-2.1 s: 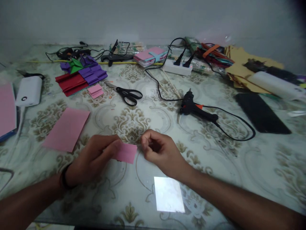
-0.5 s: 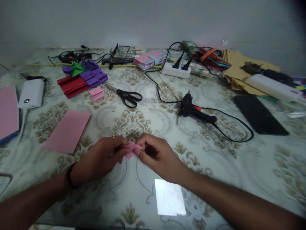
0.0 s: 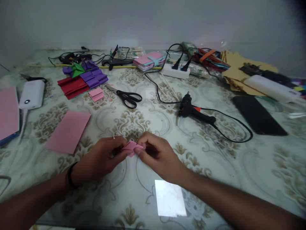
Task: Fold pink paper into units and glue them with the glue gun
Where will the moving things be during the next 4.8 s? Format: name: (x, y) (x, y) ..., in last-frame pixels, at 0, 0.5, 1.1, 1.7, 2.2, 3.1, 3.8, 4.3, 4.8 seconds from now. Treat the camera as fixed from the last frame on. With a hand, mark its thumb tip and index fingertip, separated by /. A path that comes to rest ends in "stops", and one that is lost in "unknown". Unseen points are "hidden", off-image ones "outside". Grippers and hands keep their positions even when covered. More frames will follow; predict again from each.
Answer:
small folded pink paper: (132, 148) (131, 155) (131, 149) (132, 146) (131, 143) (130, 145) (130, 151) (130, 146) (131, 148)
black glue gun with orange trigger: (190, 110) (190, 110) (190, 110) (190, 110) (190, 110) (190, 110) (190, 110) (187, 107) (197, 99)
left hand: (130, 150)/(123, 156) (130, 153)/(129, 159) (127, 148)/(126, 153) (131, 149)/(133, 144) (126, 144)/(131, 145) (123, 145)/(129, 141) (124, 146)/(128, 146) (121, 142)/(129, 148) (123, 146)/(130, 147)
right hand: (135, 147)/(138, 152) (133, 154)/(135, 157) (136, 153)/(140, 154) (138, 145)/(138, 147) (136, 143)/(136, 141) (134, 148)/(129, 142) (133, 145)/(132, 149) (191, 112)/(194, 104) (196, 110)/(194, 98)

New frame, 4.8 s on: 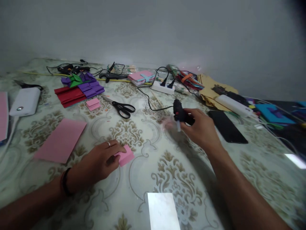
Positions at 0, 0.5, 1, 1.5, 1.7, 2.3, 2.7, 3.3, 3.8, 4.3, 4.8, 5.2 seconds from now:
black glue gun with orange trigger: (180, 113) (196, 108) (192, 112) (175, 134) (159, 153) (149, 161) (149, 162) (150, 162) (151, 161) (153, 159) (156, 156) (159, 153)
left hand: (117, 154)/(124, 155) (116, 160)/(125, 159) (117, 160)/(125, 157) (119, 162)/(127, 155) (120, 161)/(129, 153) (118, 160)/(132, 154) (117, 160)/(130, 155) (117, 161)/(126, 160) (118, 158)/(128, 158) (118, 158)/(129, 154) stops
right hand: (180, 122)/(179, 111) (190, 110)/(182, 120) (182, 112)/(183, 124) (166, 140)/(167, 141) (146, 162)/(156, 160) (141, 163)/(150, 166) (141, 165)/(151, 167) (142, 165)/(148, 169) (143, 164)/(151, 168) (146, 161)/(155, 165) (151, 158)/(159, 162) (153, 157)/(161, 160)

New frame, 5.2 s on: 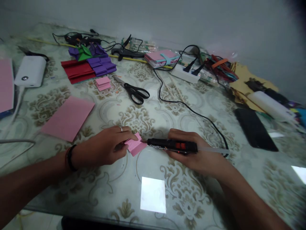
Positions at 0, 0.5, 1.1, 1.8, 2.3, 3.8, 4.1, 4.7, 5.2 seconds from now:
small folded pink paper: (135, 144) (135, 145) (135, 145) (135, 144) (135, 150) (136, 153) stops
black glue gun with orange trigger: (175, 146) (175, 145) (173, 146) (183, 129) (183, 119) stops
left hand: (126, 144)/(138, 142) (126, 144)/(138, 142) (126, 144)/(139, 139) (124, 144)/(138, 138) (126, 145)/(132, 147) (131, 147)/(135, 149) (132, 148)/(135, 149) (134, 148)/(134, 152) (130, 147)/(132, 154)
right hand: (166, 148)/(175, 154) (167, 147)/(176, 153) (161, 146)/(170, 151) (172, 133)/(177, 136) (189, 126)/(190, 114) (137, 154)/(137, 154) (139, 152)/(139, 153) (142, 149)/(140, 150) (148, 153)/(140, 153)

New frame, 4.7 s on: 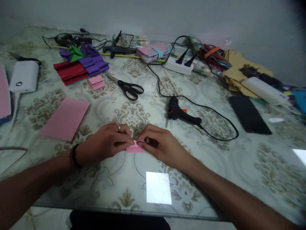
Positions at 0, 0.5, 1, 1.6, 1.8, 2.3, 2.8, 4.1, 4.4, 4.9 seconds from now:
left hand: (130, 143)/(132, 146) (127, 142)/(129, 148) (122, 144)/(125, 150) (121, 147)/(122, 154) (122, 146)/(120, 153) (121, 146)/(121, 151) (123, 146)/(122, 152) (121, 122)/(109, 134) (132, 146)/(126, 143) (126, 144)/(123, 149)
right hand: (139, 143)/(137, 144) (144, 146)/(137, 147) (148, 146)/(141, 148) (142, 151)/(133, 149) (144, 150)/(135, 149) (155, 145)/(141, 151) (157, 143)/(144, 147) (138, 142)/(135, 141) (139, 144)/(135, 142) (138, 145)/(134, 145)

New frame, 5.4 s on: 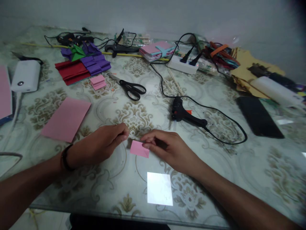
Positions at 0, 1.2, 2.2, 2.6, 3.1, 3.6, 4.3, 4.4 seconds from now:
small folded pink paper: (140, 149) (137, 152) (137, 148) (137, 145) (138, 143) (139, 142) (137, 146) (137, 146)
left hand: (126, 134)/(124, 142) (128, 146)/(127, 150) (125, 143)/(125, 146) (128, 142)/(127, 146) (125, 139)/(124, 144) (123, 134)/(128, 136) (128, 146)/(123, 154) (128, 147)/(121, 156)
right hand: (143, 144)/(140, 142) (140, 151)/(136, 151) (142, 149)/(143, 151) (143, 147)/(143, 149) (144, 145)/(145, 147) (145, 144)/(146, 147) (144, 150)/(145, 153) (144, 150)/(145, 153)

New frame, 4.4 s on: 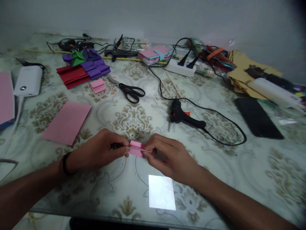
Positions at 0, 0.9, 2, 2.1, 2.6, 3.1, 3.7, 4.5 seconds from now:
left hand: (128, 149)/(121, 159) (125, 138)/(130, 141) (123, 133)/(127, 136) (119, 134)/(124, 138) (117, 139)/(119, 145) (126, 133)/(123, 143) (115, 142)/(111, 148) (121, 125)/(113, 143)
right hand: (144, 153)/(144, 156) (145, 147)/(146, 150) (145, 148)/(144, 149) stops

